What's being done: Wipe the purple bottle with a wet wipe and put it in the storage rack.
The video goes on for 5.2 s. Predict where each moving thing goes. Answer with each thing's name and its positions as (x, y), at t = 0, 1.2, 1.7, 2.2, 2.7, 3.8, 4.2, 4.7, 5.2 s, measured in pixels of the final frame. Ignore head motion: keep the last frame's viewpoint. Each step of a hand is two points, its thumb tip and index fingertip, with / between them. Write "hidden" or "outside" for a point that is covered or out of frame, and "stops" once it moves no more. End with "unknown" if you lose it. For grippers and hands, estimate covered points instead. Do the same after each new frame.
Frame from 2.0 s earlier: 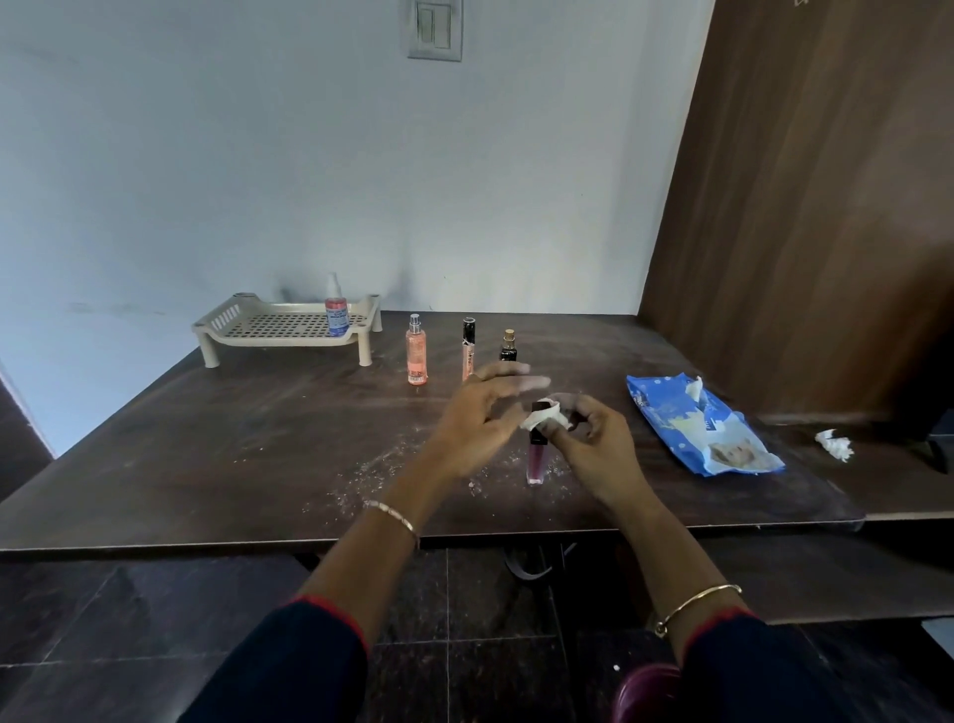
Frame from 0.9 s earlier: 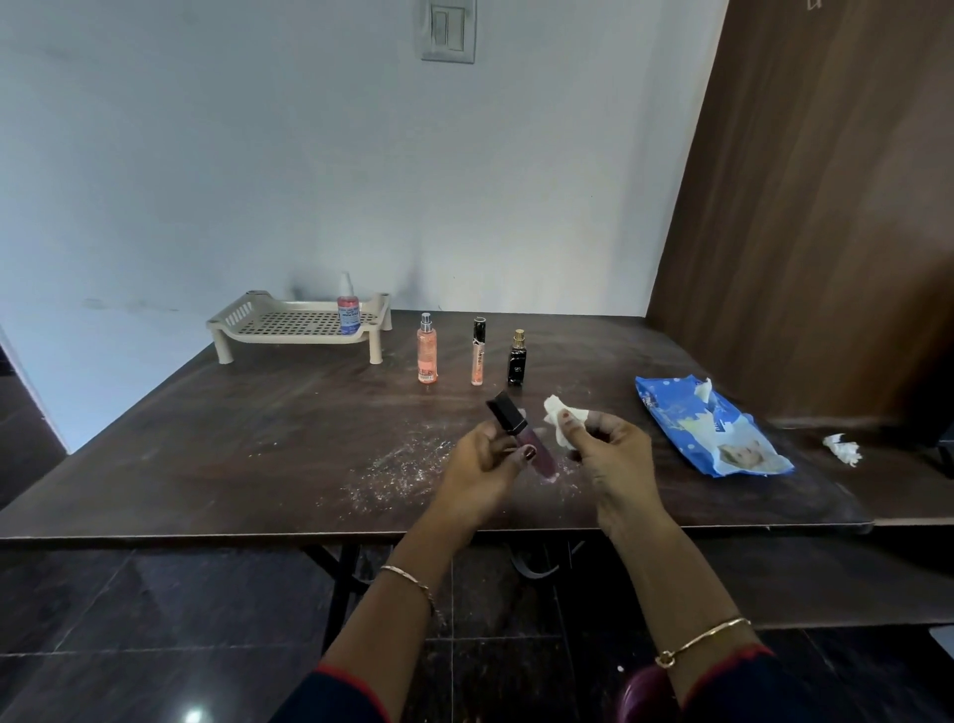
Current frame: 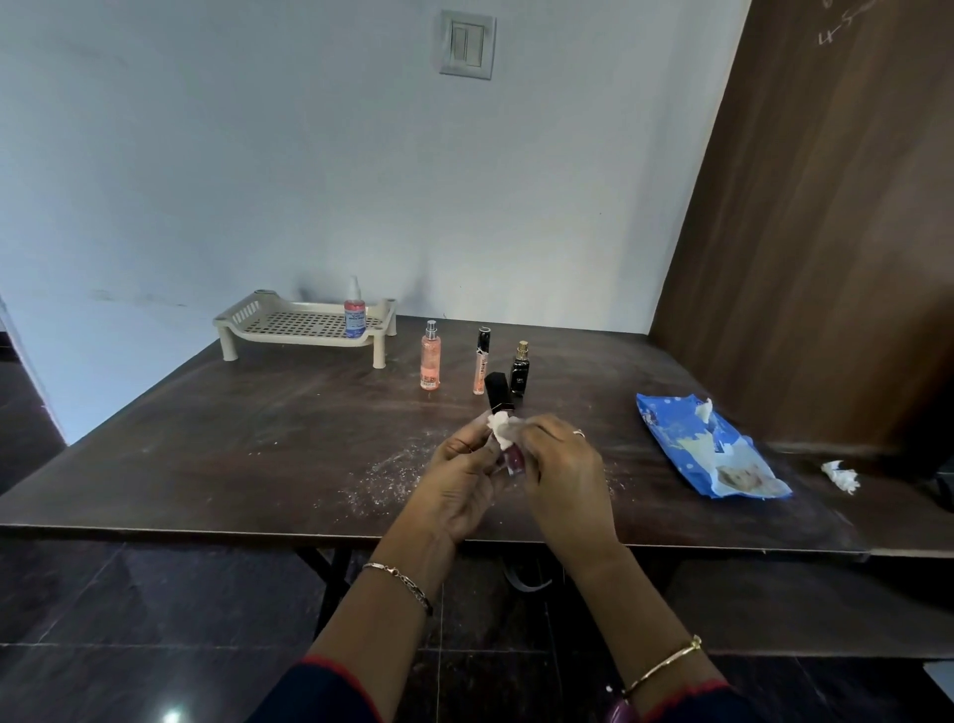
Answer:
purple bottle with black cap: (505, 423) (323, 293) (323, 304) (338, 306) (338, 306) (338, 306) (341, 314) (322, 300) (329, 309)
crumpled white wet wipe: (502, 429) (377, 381) (373, 385) (413, 392) (534, 404) (383, 373) (363, 376) (353, 373) (372, 372)
left hand: (509, 447)/(517, 414) (324, 307)/(313, 294) (324, 314)/(309, 302) (340, 291)/(311, 259) (497, 316)/(501, 318) (313, 323)/(308, 316) (330, 321)/(329, 319) (326, 325)/(320, 310) (333, 338)/(328, 319)
right hand: (519, 447)/(502, 432) (385, 380)/(374, 376) (382, 384)/(370, 381) (423, 389)/(410, 384) (543, 408)/(540, 402) (387, 374)/(389, 369) (361, 370)/(368, 373) (357, 372)/(357, 370) (380, 371)/(377, 368)

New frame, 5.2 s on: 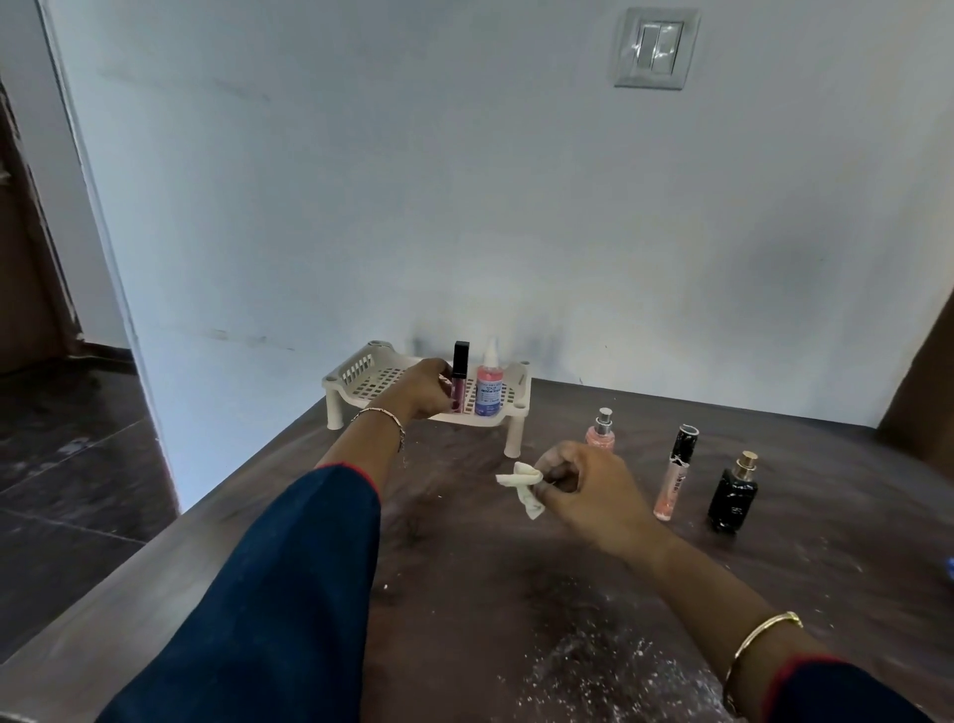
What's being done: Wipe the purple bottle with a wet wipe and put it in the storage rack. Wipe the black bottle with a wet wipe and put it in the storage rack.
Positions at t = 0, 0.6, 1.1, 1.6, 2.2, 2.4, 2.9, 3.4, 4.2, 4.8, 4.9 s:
black bottle with gold top: (733, 496) (733, 496) (733, 496) (733, 500) (833, 658) (870, 694) (859, 689) (864, 683) (862, 694) (861, 675) (864, 678)
crumpled white wet wipe: (523, 484) (654, 557) (864, 601) (878, 586) outside outside (916, 716) outside (903, 700) outside outside
left hand: (459, 414)/(453, 387) (547, 375)/(541, 340) (740, 453)/(778, 449) (737, 462)/(766, 471) (846, 595)/(890, 606) (912, 645)/(929, 646) (924, 651)/(919, 633) stops
right hand: (534, 484)/(532, 481) (669, 566)/(687, 563) (857, 578)/(881, 609) (879, 584)/(902, 596) outside outside (932, 714)/outside outside (904, 715)/(953, 721) outside outside

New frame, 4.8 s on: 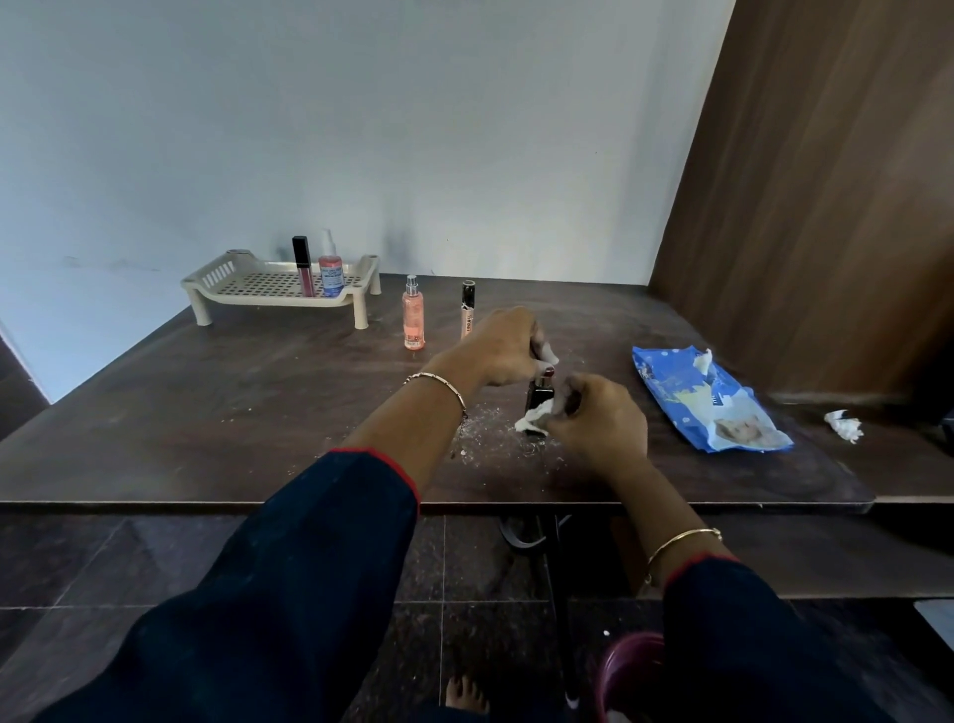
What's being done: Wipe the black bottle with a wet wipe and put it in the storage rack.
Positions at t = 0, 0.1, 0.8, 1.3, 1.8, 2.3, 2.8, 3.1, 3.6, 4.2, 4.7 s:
black bottle with gold top: (540, 400) (540, 401) (539, 405) (538, 406) (536, 409) (535, 409) (534, 410) (533, 417) (526, 441) stops
crumpled white wet wipe: (534, 419) (535, 429) (570, 402) (549, 424) (548, 388) (539, 428) (544, 429) (539, 436) (568, 435) (533, 430) (542, 457)
left hand: (544, 367)/(549, 362) (544, 367)/(548, 362) (542, 368)/(550, 361) (542, 369)/(553, 363) (534, 374)/(552, 367) (531, 376)/(543, 363) (536, 378)/(543, 363) (539, 382)/(542, 370) (524, 405)/(536, 387) (527, 401)/(532, 384) (526, 397)/(546, 387)
right hand: (539, 419)/(560, 415) (546, 431)/(559, 428) (574, 408)/(595, 406) (552, 423)/(558, 424) (552, 387)/(553, 387) (541, 418)/(556, 417) (554, 427)/(553, 418) (535, 429)/(549, 425) (576, 434)/(576, 423) (546, 437)/(551, 444) (554, 463)/(559, 461)

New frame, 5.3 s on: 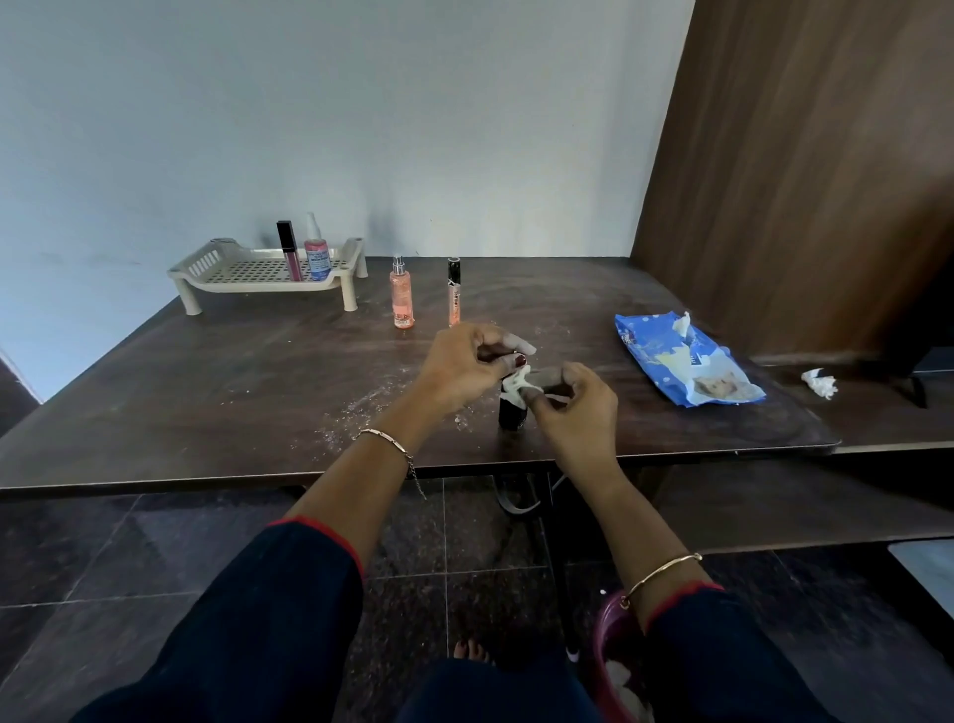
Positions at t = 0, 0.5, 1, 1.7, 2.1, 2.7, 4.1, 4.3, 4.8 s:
black bottle with gold top: (513, 401) (512, 398) (516, 391) (518, 398) (517, 400) (523, 406) (488, 358) (483, 355) (493, 396)
crumpled white wet wipe: (517, 386) (517, 386) (514, 409) (518, 423) (515, 425) (531, 389) (513, 337) (490, 363) (491, 339)
left hand: (517, 361)/(529, 347) (512, 359)/(525, 347) (521, 359)/(522, 344) (525, 364)/(530, 352) (522, 367)/(526, 356) (527, 371)/(534, 364) (476, 362)/(502, 352) (475, 364)/(503, 353) (492, 388)/(498, 368)
right hand: (525, 389)/(533, 390) (527, 388)/(531, 393) (522, 404)/(532, 408) (531, 415)/(537, 417) (526, 421)/(534, 420) (538, 394)/(537, 384) (533, 333)/(519, 322) (514, 370)/(491, 343) (503, 365)/(492, 357)

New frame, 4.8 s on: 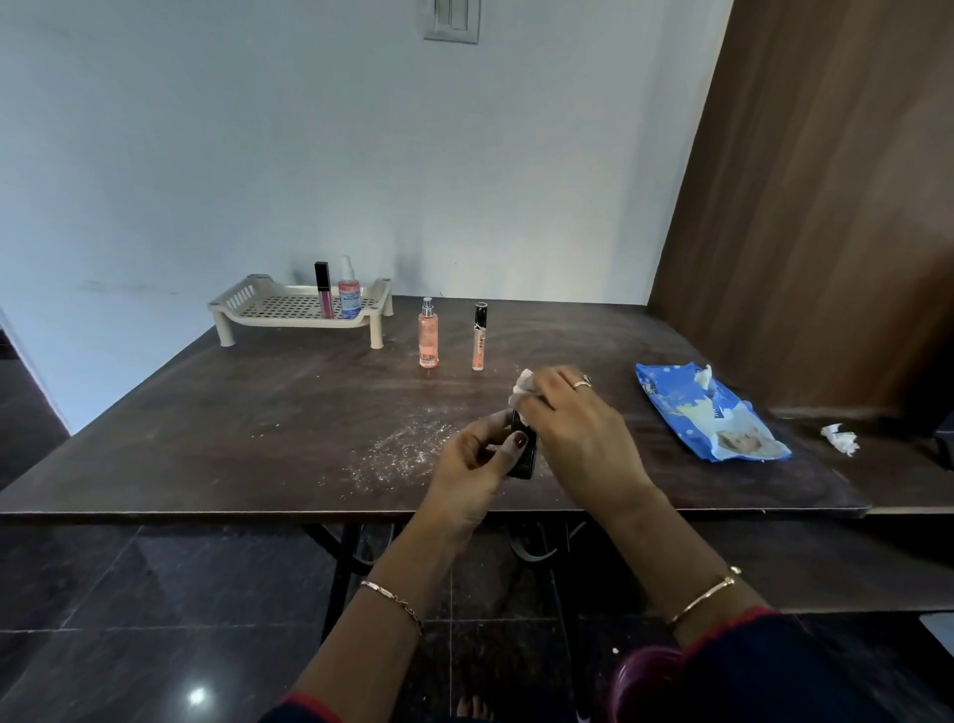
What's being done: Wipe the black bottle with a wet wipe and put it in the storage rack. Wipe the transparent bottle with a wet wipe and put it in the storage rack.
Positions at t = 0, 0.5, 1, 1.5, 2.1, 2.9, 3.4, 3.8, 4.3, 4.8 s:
black bottle with gold top: (522, 443) (522, 444) (500, 394) (402, 370) (286, 288) (305, 299) stops
slim transparent bottle with black cap: (480, 335) (480, 335) (480, 335) (480, 335) (480, 335) (480, 335) (480, 335) (480, 335) (482, 339) (539, 402)
crumpled white wet wipe: (523, 388) (542, 396) (503, 433) (416, 416) (365, 343) (346, 351) (412, 349) (490, 364) (513, 363) (609, 365)
left hand: (522, 435)/(527, 415) (517, 443)/(526, 421) (496, 407)/(509, 393) (404, 379)/(411, 365) (292, 294)/(279, 279) (301, 309)/(306, 293) (372, 257)/(355, 225) (472, 291)/(480, 289) (487, 294)/(489, 302) (549, 346)/(553, 323)
right hand: (535, 414)/(524, 405) (546, 398)/(525, 403) (516, 441)/(515, 450) (432, 415)/(421, 412) (376, 340)/(370, 345) (354, 346)/(348, 347) (422, 347)/(420, 350) (499, 366)/(498, 368) (517, 367)/(515, 364) (608, 370)/(617, 368)

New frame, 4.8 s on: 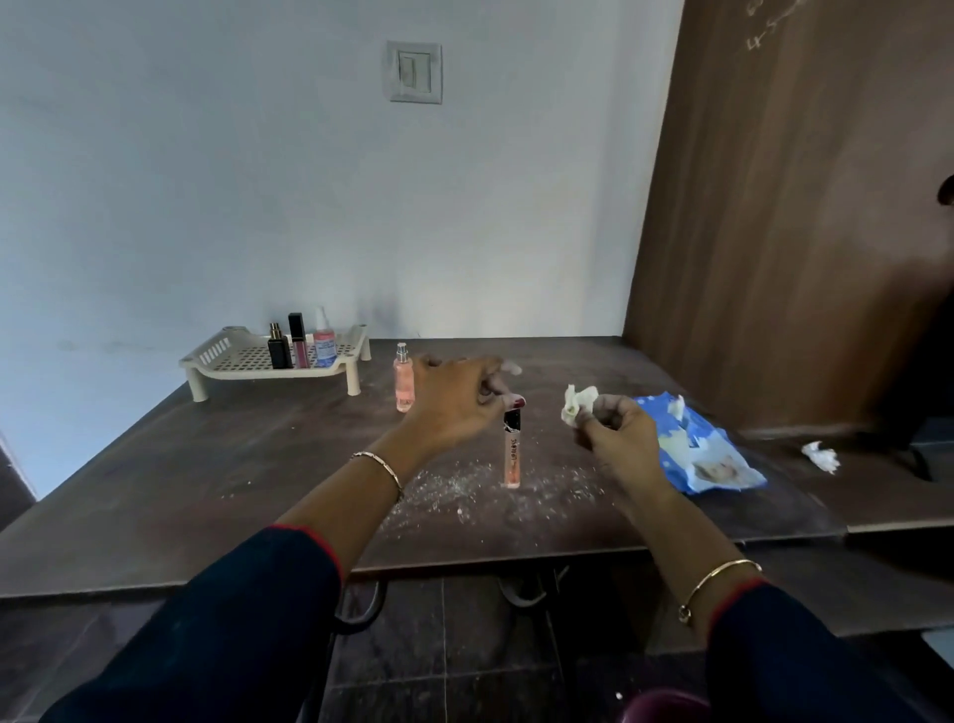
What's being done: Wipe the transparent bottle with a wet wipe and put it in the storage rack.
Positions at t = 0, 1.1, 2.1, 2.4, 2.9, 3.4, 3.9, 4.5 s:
slim transparent bottle with black cap: (513, 444) (523, 471) (529, 471) (525, 470) (525, 468) stops
crumpled white wet wipe: (578, 404) (520, 436) (534, 443) (538, 444) (544, 433) (522, 471) (522, 509) (520, 488)
left hand: (518, 390)/(520, 365) (528, 446)/(521, 403) (517, 436)/(554, 424) (537, 424)/(547, 425) (521, 423)/(522, 419) (525, 423)/(528, 423) stops
right hand: (579, 409)/(586, 406) (536, 438)/(526, 430) (547, 444)/(539, 438) (551, 452)/(543, 444) (548, 432)/(549, 440) (522, 468)/(556, 488) (521, 507)/(536, 508) (509, 485)/(543, 481)

